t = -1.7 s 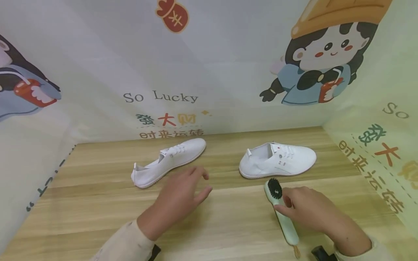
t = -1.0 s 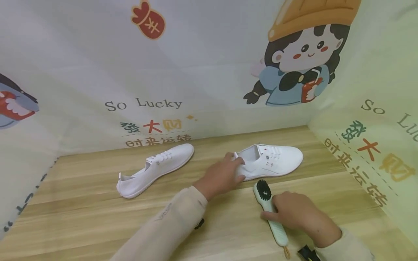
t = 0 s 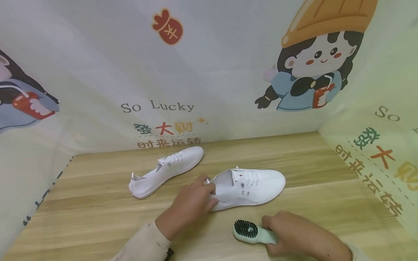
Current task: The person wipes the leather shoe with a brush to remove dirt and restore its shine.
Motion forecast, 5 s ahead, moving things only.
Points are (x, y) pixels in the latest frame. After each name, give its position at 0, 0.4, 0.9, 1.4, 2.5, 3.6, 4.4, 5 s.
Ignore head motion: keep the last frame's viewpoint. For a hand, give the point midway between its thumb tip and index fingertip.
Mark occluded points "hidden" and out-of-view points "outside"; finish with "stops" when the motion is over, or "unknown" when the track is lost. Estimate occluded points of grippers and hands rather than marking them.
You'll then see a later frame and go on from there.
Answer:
white leather shoe: (244, 188) (236, 205) (229, 199) (223, 187) (220, 204) (213, 216) (210, 215) (220, 213)
pale green shoe brush: (259, 234) (254, 248) (241, 217) (245, 200) (243, 194) (227, 203) (209, 206) (222, 203)
left hand: (210, 193) (198, 210) (195, 205) (195, 190) (204, 203) (194, 210) (193, 213) (193, 213)
right hand: (259, 233) (254, 243) (243, 218) (245, 202) (240, 193) (220, 195) (205, 202) (217, 200)

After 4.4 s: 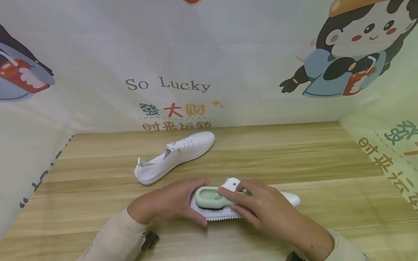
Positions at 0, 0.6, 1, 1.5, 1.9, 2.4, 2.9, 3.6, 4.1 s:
white leather shoe: (229, 211) (239, 209) (238, 212) (232, 211) (232, 212) (241, 212) (237, 213) (237, 214) (238, 210)
pale green shoe brush: (225, 199) (238, 196) (245, 196) (229, 199) (227, 200) (242, 199) (255, 198) (245, 199) (233, 199)
right hand: (219, 194) (233, 193) (239, 192) (224, 194) (224, 195) (238, 194) (250, 191) (241, 192) (231, 193)

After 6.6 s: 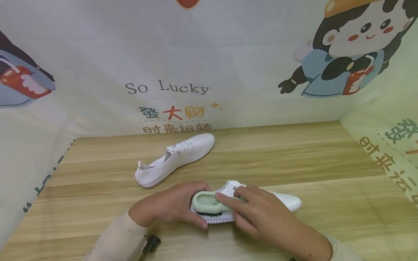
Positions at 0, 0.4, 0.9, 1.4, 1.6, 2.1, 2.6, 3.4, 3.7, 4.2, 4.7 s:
white leather shoe: (229, 215) (228, 215) (238, 214) (236, 215) (233, 205) (236, 214) (235, 211) (239, 214) (239, 213) (234, 202) (235, 203)
pale green shoe brush: (221, 204) (220, 204) (236, 203) (254, 199) (264, 197) (252, 198) (255, 196) (248, 198) (249, 197) (265, 196) (267, 196)
right hand: (220, 199) (219, 198) (233, 197) (250, 193) (259, 191) (248, 191) (250, 189) (244, 191) (245, 191) (260, 188) (262, 190)

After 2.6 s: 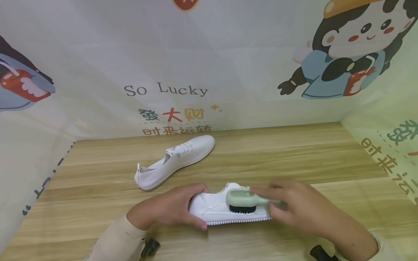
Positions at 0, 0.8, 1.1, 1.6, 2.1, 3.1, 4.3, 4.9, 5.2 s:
white leather shoe: (235, 215) (239, 217) (239, 216) (234, 205) (235, 206) (236, 216) (231, 211) (241, 219) (242, 219)
pale green shoe brush: (255, 199) (248, 201) (249, 200) (266, 198) (267, 199) (254, 200) (260, 202) (243, 205) (244, 204)
right hand: (250, 192) (244, 194) (245, 194) (261, 191) (262, 193) (249, 194) (255, 194) (240, 199) (240, 199)

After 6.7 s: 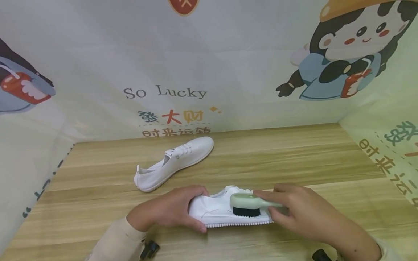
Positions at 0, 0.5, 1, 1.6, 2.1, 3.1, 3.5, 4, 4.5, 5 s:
white leather shoe: (230, 210) (236, 208) (232, 210) (234, 218) (236, 207) (229, 216) (239, 221) (234, 218) (237, 221) (233, 210)
pale green shoe brush: (259, 202) (270, 201) (262, 203) (256, 203) (270, 200) (257, 205) (243, 205) (229, 204) (243, 204) (263, 202)
right hand: (252, 195) (260, 194) (254, 195) (248, 196) (260, 194) (249, 200) (235, 200) (223, 199) (236, 199) (256, 196)

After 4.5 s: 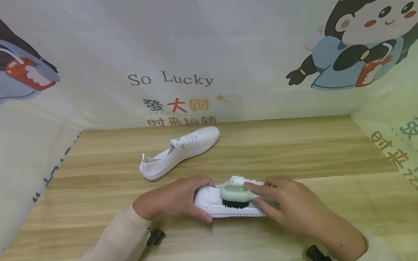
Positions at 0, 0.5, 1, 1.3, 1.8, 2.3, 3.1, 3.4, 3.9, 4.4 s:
white leather shoe: (242, 210) (238, 199) (240, 195) (237, 181) (240, 187) (241, 191) stops
pale green shoe brush: (249, 194) (270, 192) (273, 188) (273, 181) (277, 175) (282, 172) (294, 188) (287, 190) (297, 177) (302, 185)
left hand: (208, 203) (208, 200) (207, 198) (203, 188) (203, 191) (208, 185) (202, 188) (203, 191) (201, 196) (201, 197)
right hand: (241, 189) (262, 187) (266, 183) (267, 177) (269, 171) (274, 169) (281, 185) (275, 188) (285, 176) (289, 184)

